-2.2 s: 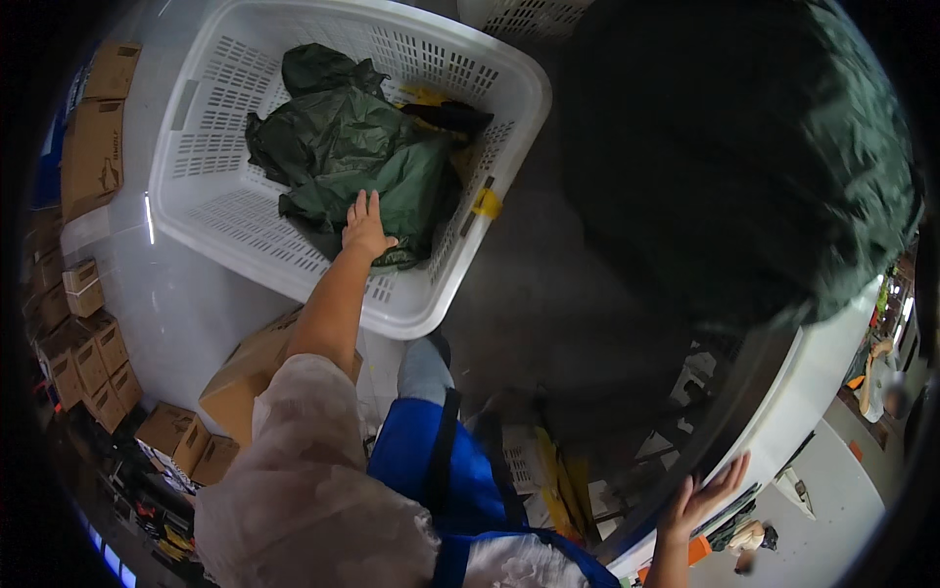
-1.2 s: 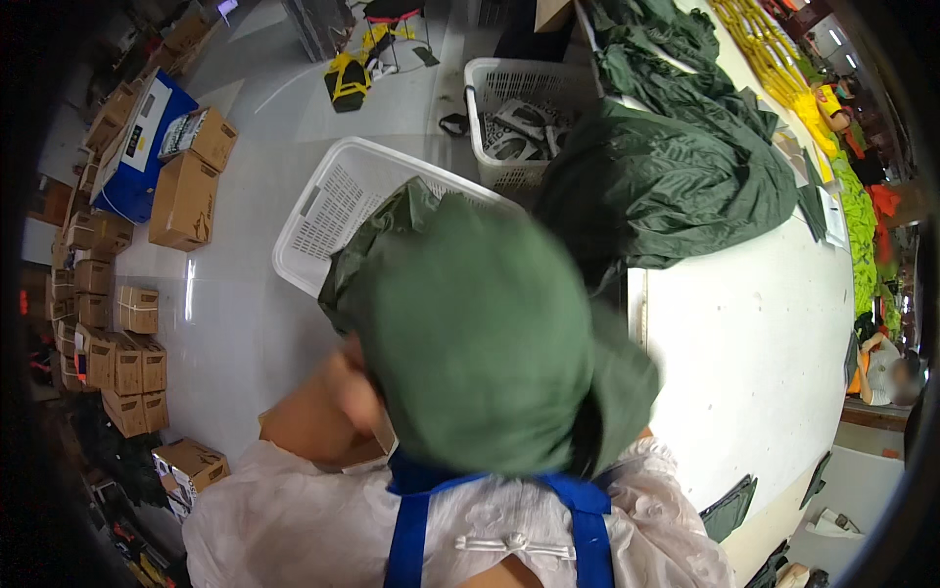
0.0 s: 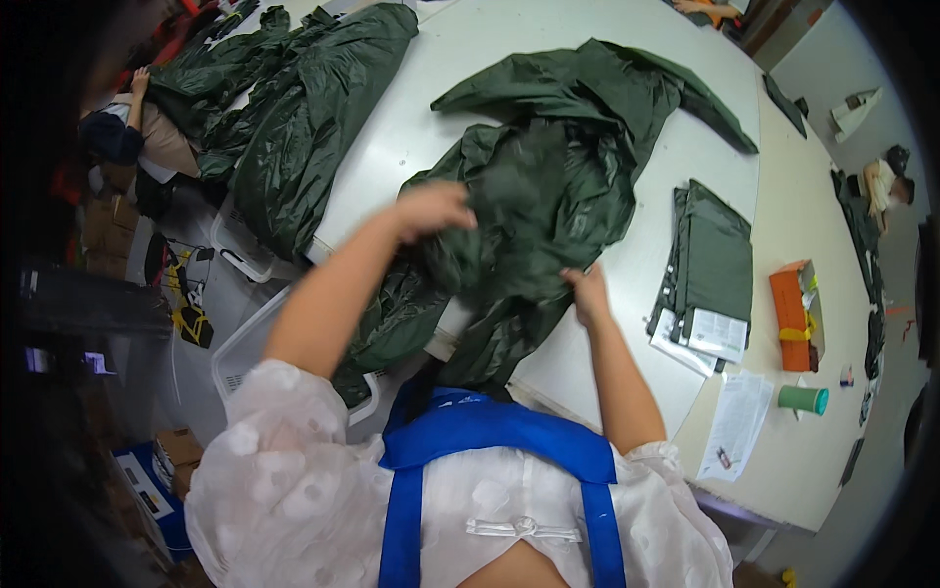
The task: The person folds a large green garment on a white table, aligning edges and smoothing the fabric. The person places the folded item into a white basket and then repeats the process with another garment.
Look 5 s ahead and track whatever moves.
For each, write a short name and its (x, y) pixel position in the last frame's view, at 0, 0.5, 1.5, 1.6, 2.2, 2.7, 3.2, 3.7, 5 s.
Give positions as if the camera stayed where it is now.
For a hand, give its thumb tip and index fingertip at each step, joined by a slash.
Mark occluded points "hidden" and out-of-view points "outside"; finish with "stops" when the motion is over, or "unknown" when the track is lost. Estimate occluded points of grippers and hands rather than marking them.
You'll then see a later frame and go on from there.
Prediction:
dark green hooded raincoat: (540, 198) (519, 188) (482, 205) (487, 200) (491, 215) (532, 96) (542, 187) (536, 179) (582, 125)
left hand: (461, 216)/(463, 208) (492, 292)/(495, 211) (314, 436)/(329, 419) (286, 383)/(299, 359) (332, 390)/(345, 359) (391, 234)/(400, 200) (463, 283)/(474, 258) (456, 349)/(460, 311) (539, 228)/(543, 224)
right hand: (567, 268)/(578, 250) (610, 192)/(613, 157) (610, 180)/(601, 173) (663, 175)/(658, 164) (523, 176)/(514, 173) unknown

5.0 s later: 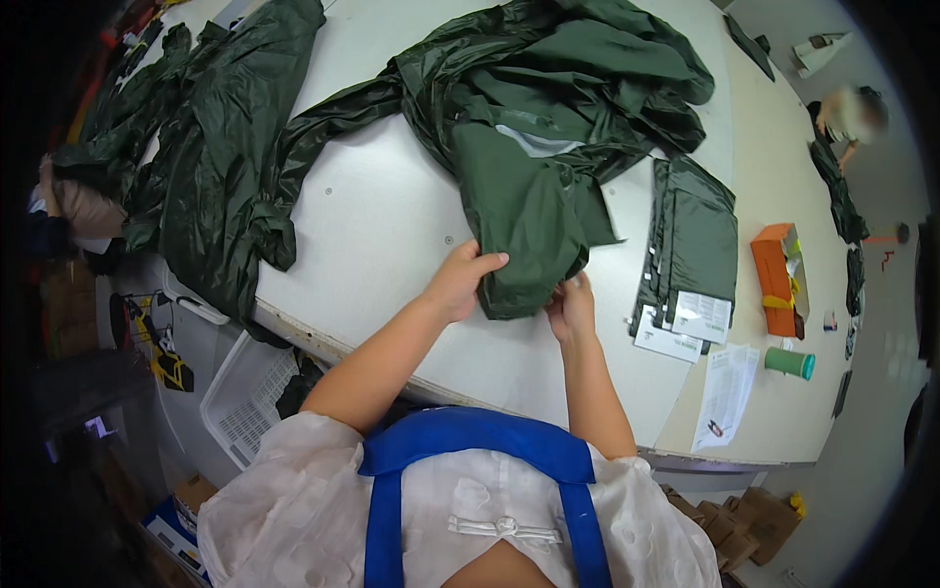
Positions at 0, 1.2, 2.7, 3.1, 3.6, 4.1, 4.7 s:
dark green hooded raincoat: (543, 118) (571, 217) (583, 280) (576, 255) (580, 261) stops
left hand: (503, 256)/(507, 244) (545, 351)/(556, 326) (457, 339)/(457, 337) (436, 365)/(446, 350) (426, 346)/(442, 328) (546, 430)/(572, 394) (555, 403)/(569, 363)
right hand: (563, 269)/(567, 264) (613, 394)/(649, 338) (601, 442)/(596, 434) (559, 415)/(572, 387) (565, 413)/(569, 386) (617, 348)/(631, 336) (514, 421)/(521, 386)

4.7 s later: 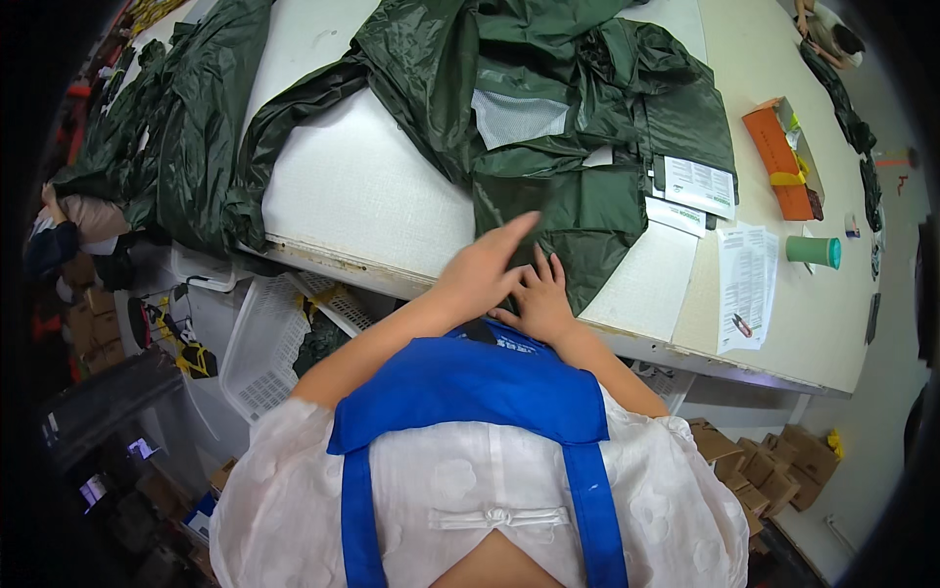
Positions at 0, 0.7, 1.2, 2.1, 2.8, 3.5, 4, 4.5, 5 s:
dark green hooded raincoat: (514, 96) (517, 86) (512, 80) (491, 72) (509, 62) (491, 83) (493, 84) (494, 83) (499, 74)
left hand: (525, 269)/(530, 215) (507, 240)/(513, 201) (516, 260)/(532, 226) (491, 286)/(492, 278) (492, 210)/(490, 205) (453, 229)/(451, 217) (488, 247)/(483, 243) (488, 241)/(483, 229) (485, 207)/(484, 184)
right hand: (498, 314)/(499, 271) (546, 266)/(524, 222) (594, 265)/(564, 233) (526, 266)/(534, 239) (525, 256)/(529, 250) (510, 257)/(514, 246) (515, 253)/(515, 237) (528, 232)/(531, 206) (542, 216)/(533, 196)

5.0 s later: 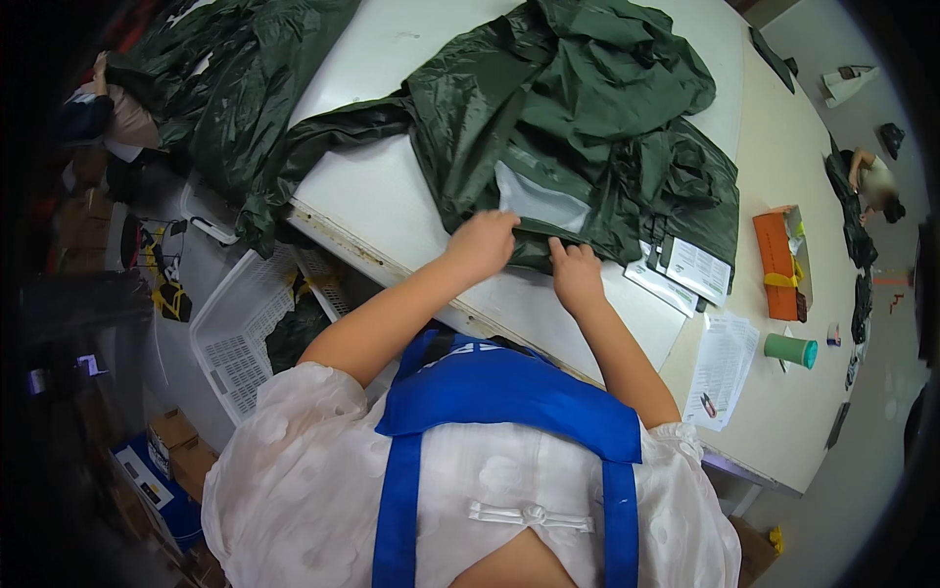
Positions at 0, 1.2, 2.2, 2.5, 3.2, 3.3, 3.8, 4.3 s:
dark green hooded raincoat: (555, 125) (546, 145) (567, 126) (561, 132) (554, 149) stops
left hand: (509, 238)/(514, 218) (516, 275)/(511, 265) (508, 265)/(507, 258) (486, 276)/(488, 270) (557, 307)/(555, 292) (555, 304)/(553, 291) (556, 304)/(562, 290) (556, 293)/(556, 290)
right hand: (555, 261)/(551, 241) (566, 293)/(555, 257) (585, 280)/(583, 264) (564, 295)/(562, 286) (595, 290)/(593, 280) (592, 286)/(591, 280) (590, 293)/(583, 289) (571, 304)/(575, 298)

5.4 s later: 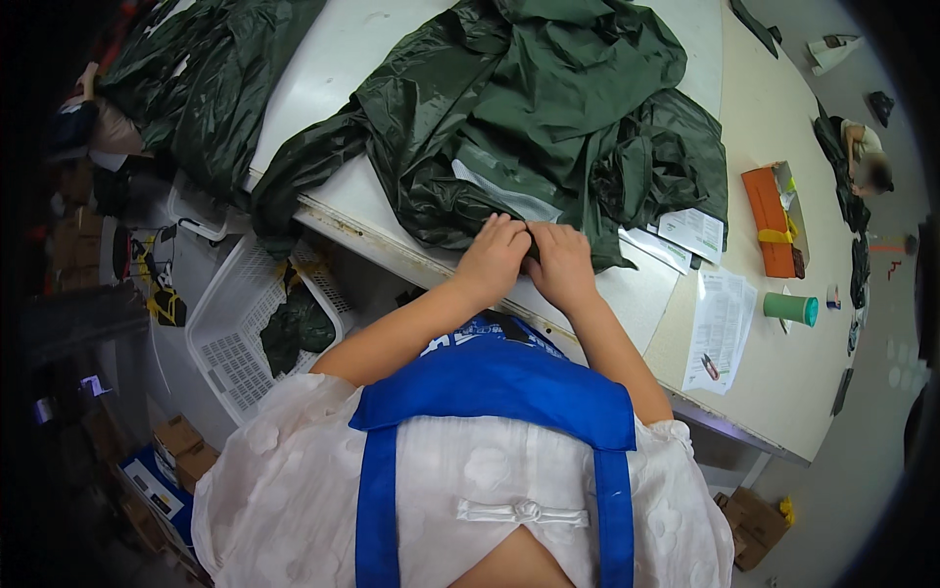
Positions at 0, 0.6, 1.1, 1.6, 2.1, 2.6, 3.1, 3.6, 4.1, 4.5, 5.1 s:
left hand: (520, 251)/(522, 241) (470, 213)/(473, 199) (524, 252)/(521, 245) (519, 250)/(515, 245) (522, 245)/(517, 243) (521, 243)/(518, 239) (511, 233)/(507, 227) (516, 241)/(512, 241) (498, 221)/(493, 216) (516, 235)/(512, 232) (514, 242)/(509, 237)

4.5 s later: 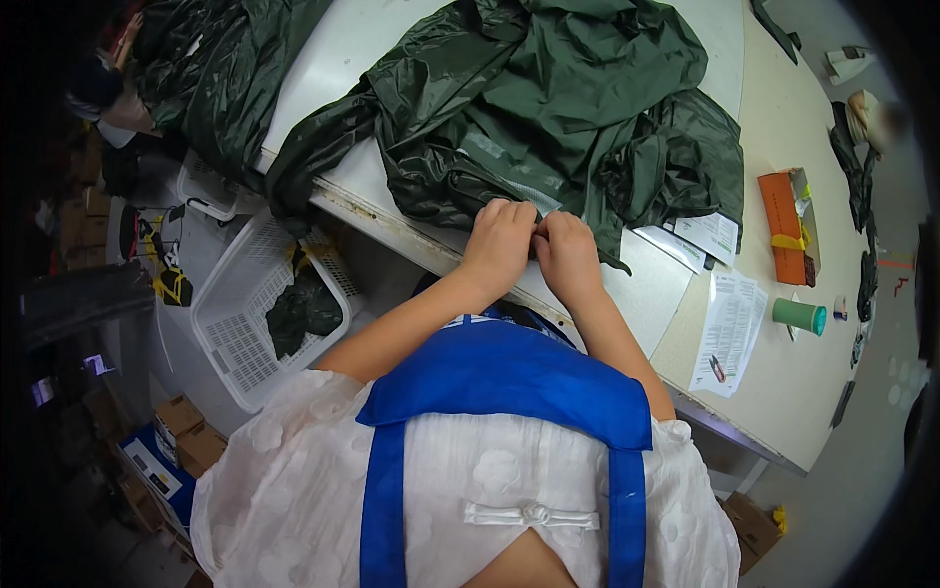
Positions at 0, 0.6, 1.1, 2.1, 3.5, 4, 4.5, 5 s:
dark green hooded raincoat: (540, 110) (539, 112) (537, 123) (543, 138) (553, 113) (550, 118) (538, 88) (542, 93)
left hand: (530, 224)/(526, 221) (527, 231)/(522, 225) (514, 235)/(517, 229) (536, 255)/(532, 245) (472, 196)/(465, 196) (317, 195)/(308, 172) (415, 99)/(425, 67) (466, 294)/(453, 152)
right hand: (536, 239)/(546, 233) (533, 238)/(538, 230) (543, 240)/(542, 234) (544, 249)/(541, 242) (553, 253)/(562, 250) (626, 260)/(635, 255) (476, 152)/(467, 133) (565, 128)/(540, 124)

